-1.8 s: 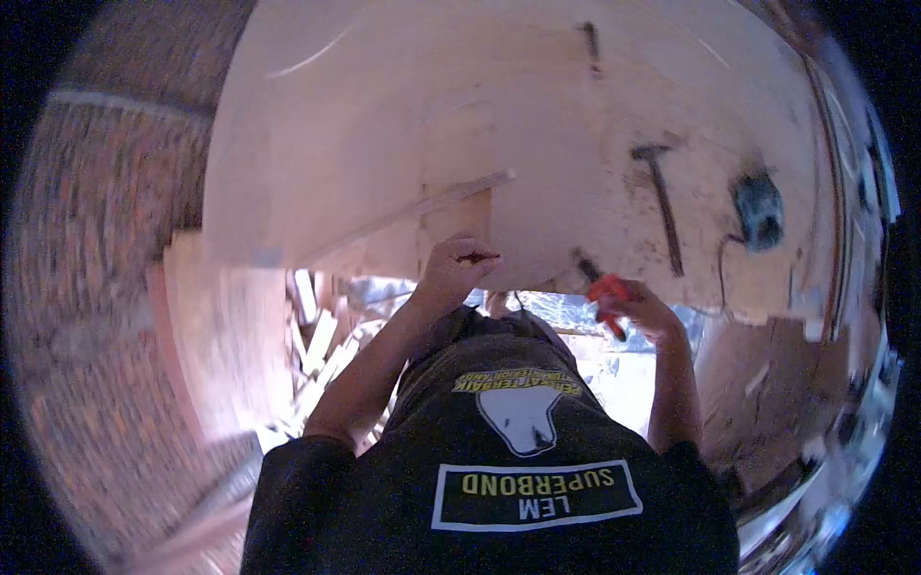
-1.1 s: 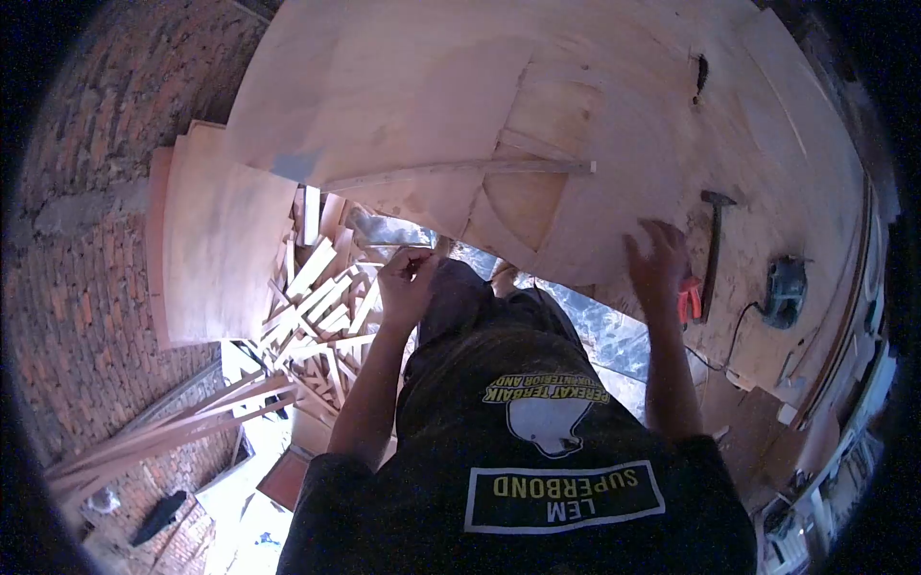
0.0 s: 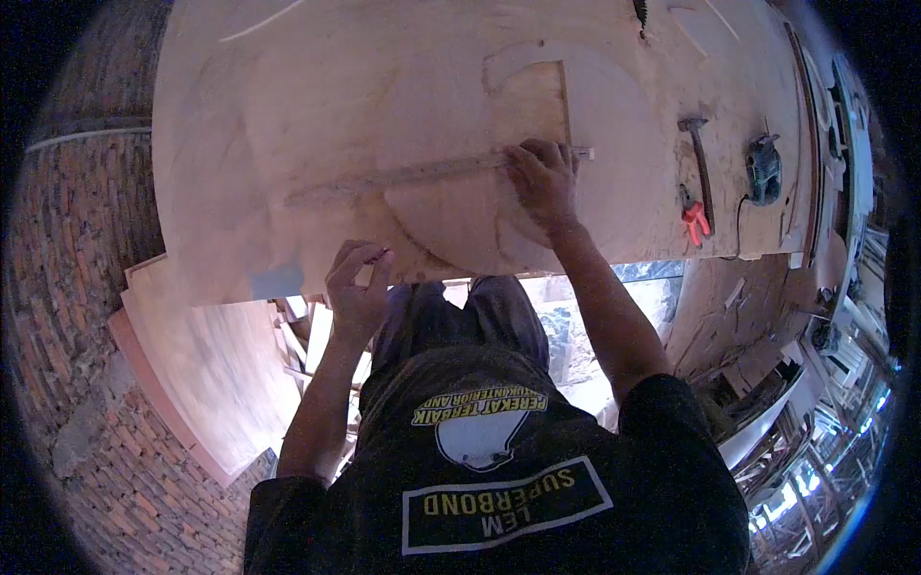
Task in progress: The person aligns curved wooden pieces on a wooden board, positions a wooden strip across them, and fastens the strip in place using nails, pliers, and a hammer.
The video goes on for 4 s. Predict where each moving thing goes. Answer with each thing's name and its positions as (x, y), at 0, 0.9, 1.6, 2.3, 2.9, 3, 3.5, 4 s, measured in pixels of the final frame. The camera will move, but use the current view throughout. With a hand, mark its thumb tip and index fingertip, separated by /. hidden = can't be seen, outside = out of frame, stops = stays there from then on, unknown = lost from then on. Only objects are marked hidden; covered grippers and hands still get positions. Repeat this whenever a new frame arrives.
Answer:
hammer with dark handle: (701, 165) (701, 165) (701, 165) (699, 153) (686, 150) (691, 151) (705, 159) (659, 201)
long thin wooden strip: (446, 168) (472, 65) (481, 66) (493, 75) stops
short red pencil: (374, 257) (388, 240) (381, 175) (408, 184) (394, 179) (407, 177) (406, 105) (470, 43)
left hand: (386, 256)/(383, 250) (397, 242)/(394, 236) (392, 176)/(390, 167) (424, 173)/(413, 167) (409, 171)/(403, 167) (423, 171)/(418, 167) (430, 98)/(423, 91) (484, 52)/(483, 31)
right hand: (510, 168)/(512, 150) (519, 105)/(534, 102) (520, 104)/(536, 99) (705, 170)/(718, 171) (697, 181)/(705, 184) (703, 180)/(710, 185) (714, 183)/(722, 192) (653, 226)/(653, 239)

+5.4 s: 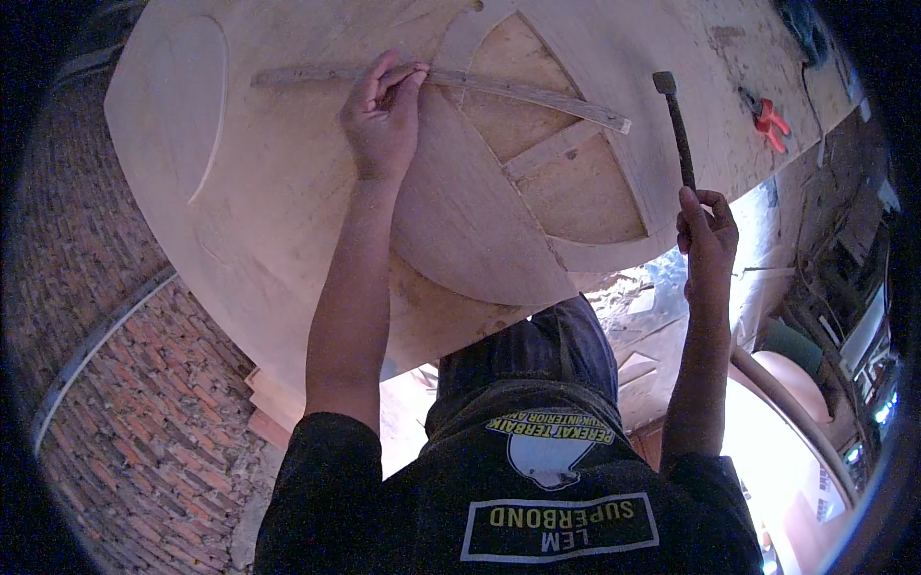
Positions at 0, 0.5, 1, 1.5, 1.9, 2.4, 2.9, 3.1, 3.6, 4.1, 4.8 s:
hammer with dark handle: (679, 138) (662, 133) (647, 129) (563, 96) (465, 86) (458, 85) (617, 125) (602, 121) (562, 133) (647, 203) (709, 312)
short red pencil: (394, 78) (397, 79) (397, 78) (403, 81) (404, 98) (405, 99) hidden hidden hidden hidden hidden
left hand: (414, 75)/(397, 52) (418, 75)/(396, 48) (418, 74)/(398, 49) (423, 76)/(401, 49) (425, 77)/(403, 52) (429, 79)/(403, 56) (387, 92)/(369, 57) (397, 86)/(384, 57) (425, 81)/(421, 63) (403, 80)/(384, 45) (491, 168)/(431, 136)
right hand: (683, 190)/(685, 200) (672, 190)/(676, 198) (660, 185)/(665, 190) (615, 159)/(616, 118) (559, 132)/(517, 92) (556, 131)/(521, 92) (624, 187)/(641, 167) (617, 186)/(631, 174) (585, 194)/(598, 181) (639, 254)/(650, 254) (690, 328)/(693, 334)

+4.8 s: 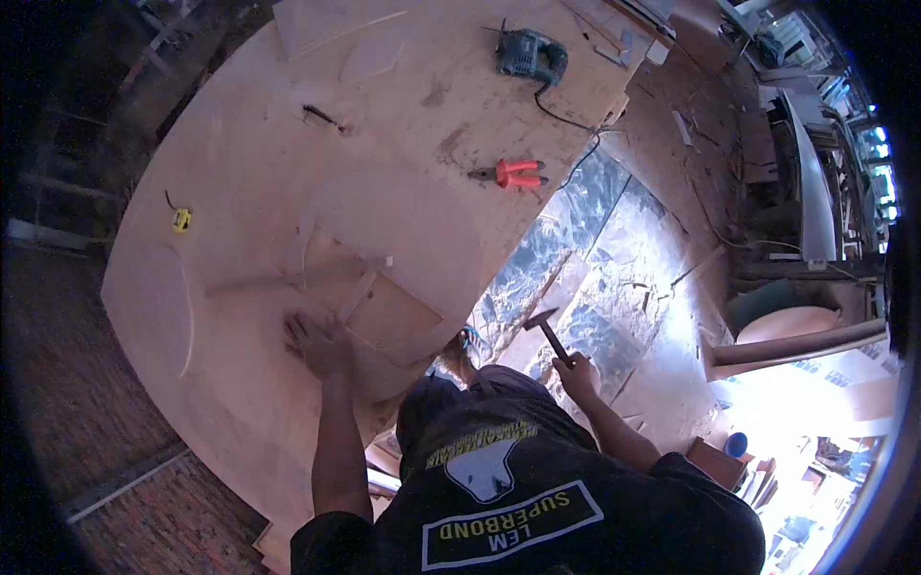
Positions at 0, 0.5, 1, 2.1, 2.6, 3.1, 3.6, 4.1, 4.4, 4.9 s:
hammer with dark handle: (554, 339) (570, 366) (538, 365) (416, 236) (418, 235) (427, 228) (412, 236) stops
left hand: (329, 318)/(296, 311) (331, 318)/(294, 313) (327, 323)/(293, 318) (267, 285)/(262, 275) (279, 289)/(276, 277) stops
right hand: (554, 361)/(568, 365) (569, 381)/(577, 386) (540, 385)/(555, 385) (415, 269)/(428, 271) (412, 262)/(423, 264) (422, 242)/(434, 227) (283, 283)/(279, 275) (281, 283)/(278, 280) (283, 263)/(286, 259) (289, 273)/(291, 268)

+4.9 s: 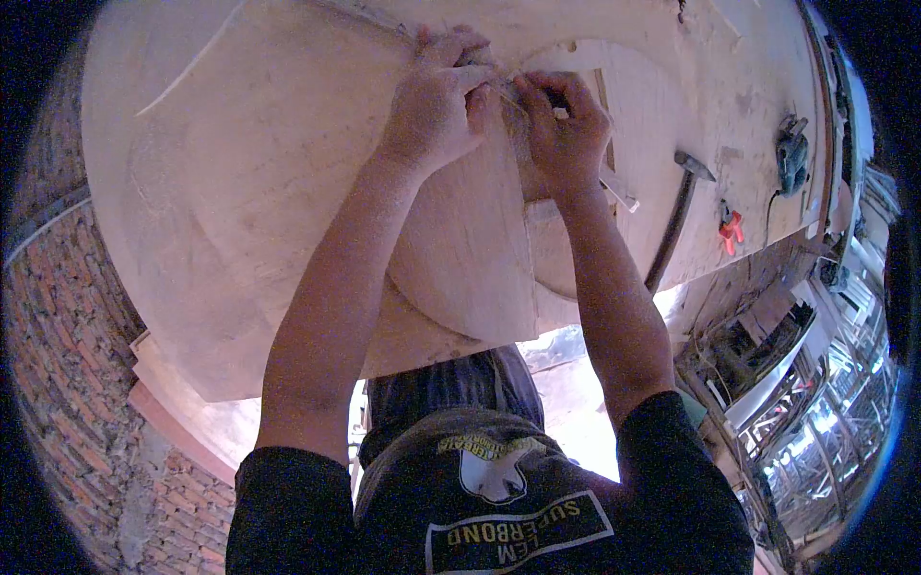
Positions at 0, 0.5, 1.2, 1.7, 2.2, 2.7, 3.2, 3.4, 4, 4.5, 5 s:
hammer with dark handle: (678, 216) (678, 216) (678, 216) (678, 216) (682, 216) (649, 163) (590, 121) (569, 122) (610, 148) (560, 131) (577, 133)
left hand: (482, 87)/(497, 73) (483, 84)/(497, 68) (498, 89)/(507, 59) (501, 89)/(514, 67) (510, 86)/(510, 54) (508, 84)/(512, 52) (506, 83)/(512, 54) (503, 85)/(510, 55) (512, 97)/(503, 36) (511, 96)/(506, 39) (508, 96)/(513, 47)
right hand: (523, 85)/(529, 81) (526, 87)/(529, 82) (524, 97)/(524, 87) (522, 102)/(522, 85) (676, 207)/(695, 218) (642, 184)/(661, 146) (592, 164)/(602, 118) (578, 163)/(581, 116) (599, 169)/(625, 132) (568, 167)/(576, 124) (564, 159)/(589, 116)

